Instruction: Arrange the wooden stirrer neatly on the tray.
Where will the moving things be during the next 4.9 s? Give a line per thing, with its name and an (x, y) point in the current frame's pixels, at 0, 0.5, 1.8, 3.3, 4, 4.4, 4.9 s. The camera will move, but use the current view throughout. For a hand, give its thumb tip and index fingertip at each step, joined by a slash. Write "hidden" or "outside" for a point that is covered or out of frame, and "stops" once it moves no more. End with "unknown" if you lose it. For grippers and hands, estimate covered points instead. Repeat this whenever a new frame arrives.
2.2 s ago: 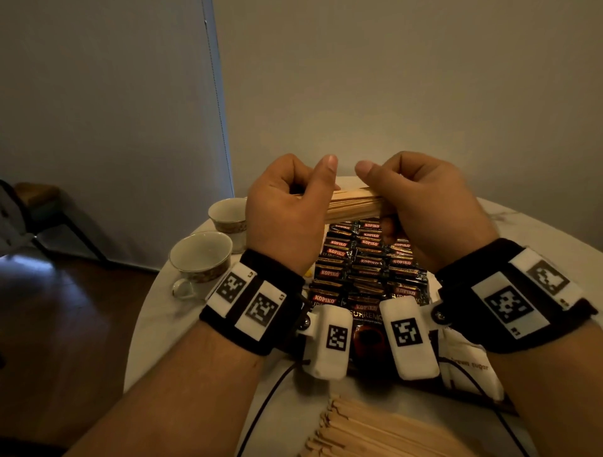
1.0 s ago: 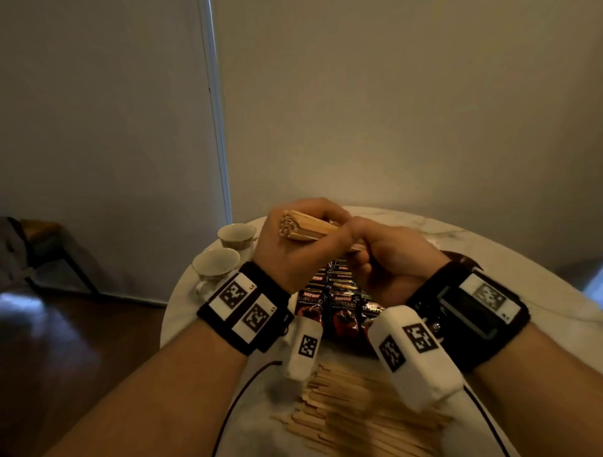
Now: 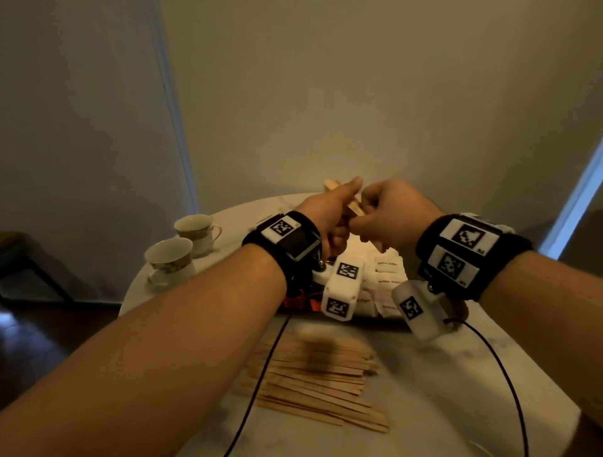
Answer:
bundle of wooden stirrers: (356, 209) (421, 265) (435, 295) (435, 295) (420, 272) stops
bundle of wooden stirrers: hidden hidden hidden hidden hidden (291, 363) (300, 309)
left hand: (358, 179)/(357, 211) (381, 250)/(377, 252) (418, 293)/(429, 294) (414, 299)/(418, 298) (331, 281)/(331, 284) (244, 395)/(254, 343) (264, 293)/(268, 265)
right hand: (351, 225)/(361, 223) (415, 283)/(433, 281) (442, 263)/(422, 266) (432, 264)/(408, 257) (342, 378)/(334, 329) (286, 415)/(288, 345) (275, 307)/(285, 312)

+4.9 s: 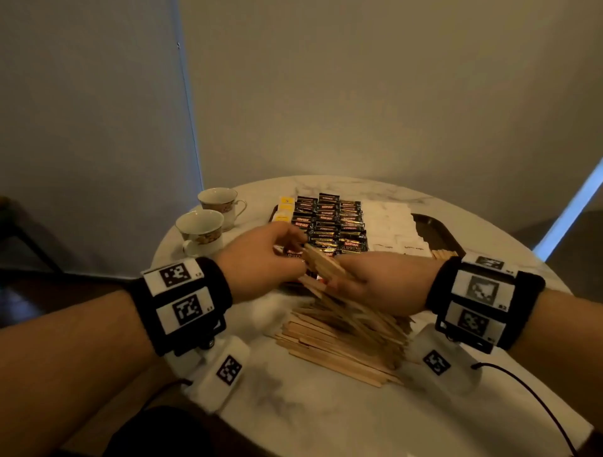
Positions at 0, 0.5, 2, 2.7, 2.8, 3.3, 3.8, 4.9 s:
bundle of wooden stirrers: (349, 285) (349, 238) (332, 173) (292, 196) (278, 186) (288, 178) (295, 176) (323, 175)
left hand: (316, 268)/(314, 241) (332, 194)/(348, 170) (278, 169)/(318, 183) (298, 160)/(317, 182) (265, 150)/(281, 178) (256, 150)/(271, 170) (246, 152)/(272, 163) (314, 149)/(320, 161)
right hand: (323, 282)/(329, 288) (323, 230)/(324, 232) (296, 159)/(314, 181) (283, 227)/(281, 216) (282, 195)/(283, 204) (289, 165)/(298, 173) (300, 158)/(315, 171) (343, 171)/(333, 193)

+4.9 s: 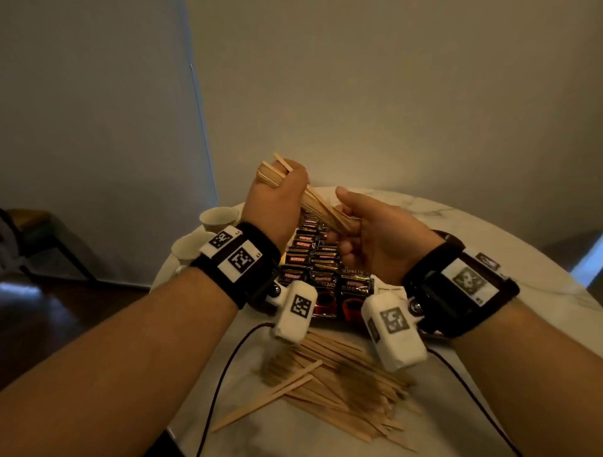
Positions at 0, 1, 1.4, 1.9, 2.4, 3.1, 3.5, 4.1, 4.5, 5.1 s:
bundle of wooden stirrers: (313, 201) (424, 215) (439, 249) (438, 256) (442, 261) (442, 265) (445, 261) (446, 263) (446, 259) (447, 252)
left hand: (302, 173)/(308, 186) (429, 198)/(434, 206) (442, 221)/(431, 228) (436, 242)/(430, 243) (442, 254)/(438, 253) (437, 253)/(436, 252) (445, 261)/(439, 251) (448, 256)/(445, 250) (394, 235)/(401, 240) (256, 423)/(256, 412)
right hand: (334, 196)/(325, 218) (416, 223)/(434, 217) (444, 239)/(458, 243) (439, 241)/(457, 248) (455, 252)/(451, 252) (459, 250)/(443, 246) (477, 275)/(452, 251) (467, 265)/(449, 250) (400, 300)/(389, 286) (329, 420)/(306, 350)

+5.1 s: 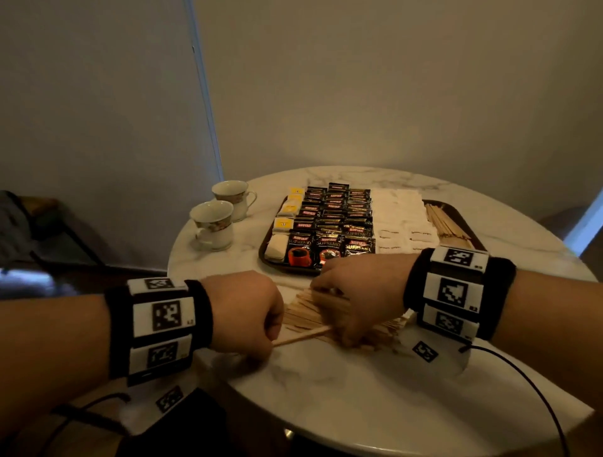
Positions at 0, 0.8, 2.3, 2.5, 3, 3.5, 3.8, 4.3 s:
bundle of wooden stirrers: (325, 311) (307, 293) (342, 135) (340, 112) (298, 163) (279, 182) (273, 176) (288, 169)
left hand: (276, 348)/(275, 341) (280, 298)/(273, 270) (281, 146)/(306, 154) (279, 159)/(316, 171) (269, 175)/(300, 173) (290, 148)/(304, 160) (255, 150)/(265, 168) (276, 150)/(272, 155)
right hand: (338, 346)/(316, 296) (320, 296)/(306, 285) (318, 107)/(335, 142) (307, 78)/(324, 119) (260, 151)/(273, 167) (278, 216)/(282, 217) (281, 158)/(278, 176) (295, 156)/(303, 169)

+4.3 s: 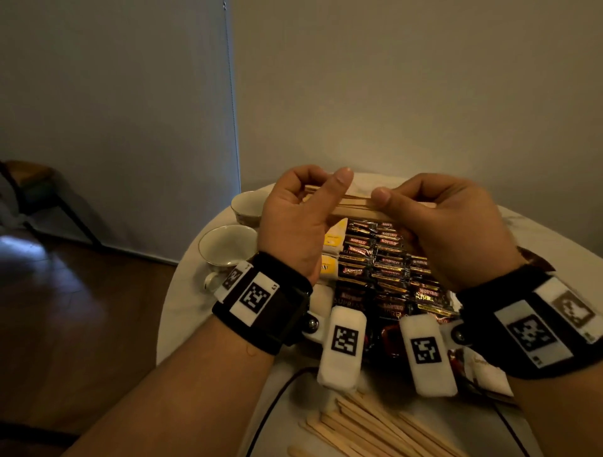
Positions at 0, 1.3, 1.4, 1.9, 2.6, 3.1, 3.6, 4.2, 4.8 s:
bundle of wooden stirrers: (358, 207) (366, 219) (364, 218) (419, 251) (599, 353) (600, 370) (600, 371) outside outside
left hand: (346, 177)/(333, 178) (352, 183)/(335, 209) (352, 188)/(331, 207) (409, 225)/(398, 217) (592, 314)/(573, 305) outside/(589, 346) outside/(587, 352) outside/(593, 350) outside/(597, 356)
right hand: (375, 191)/(382, 210) (376, 189)/(388, 208) (374, 194)/(388, 211) (419, 277)/(459, 267) (594, 336)/outside (575, 337)/(602, 343) outside outside/(588, 304) outside/(587, 326)

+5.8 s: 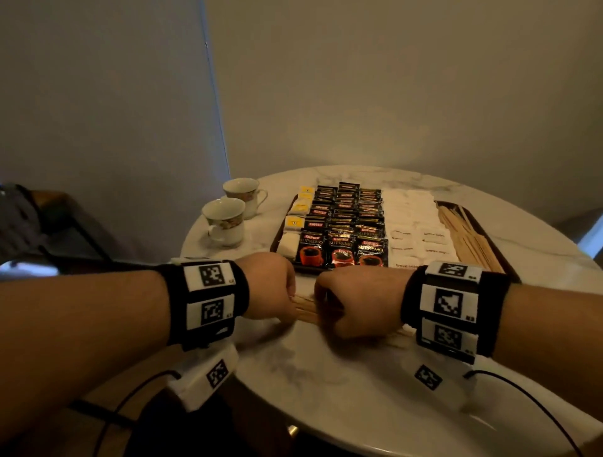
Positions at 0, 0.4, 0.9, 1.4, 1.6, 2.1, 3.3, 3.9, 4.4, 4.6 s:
bundle of wooden stirrers: (316, 312) (311, 295) (323, 249) (317, 288) (313, 280) (331, 248) (338, 227) (371, 212) (374, 156) (364, 166)
left hand: (298, 316)/(296, 298) (296, 294)/(297, 275) (285, 243)/(305, 245) (277, 244)/(288, 250) (285, 245)/(295, 251) (303, 222)/(309, 224) (315, 210)/(316, 186) (348, 151)/(360, 158) (314, 153)/(350, 171) (316, 163)/(351, 176)
right hand: (327, 327)/(316, 301) (330, 309)/(316, 297) (292, 261)/(300, 262) (310, 303)/(316, 299) (321, 287)/(315, 288) (313, 262)/(308, 269) (312, 238)/(312, 245) (333, 165)/(336, 182) (373, 97)/(371, 140) (352, 122)/(357, 153)

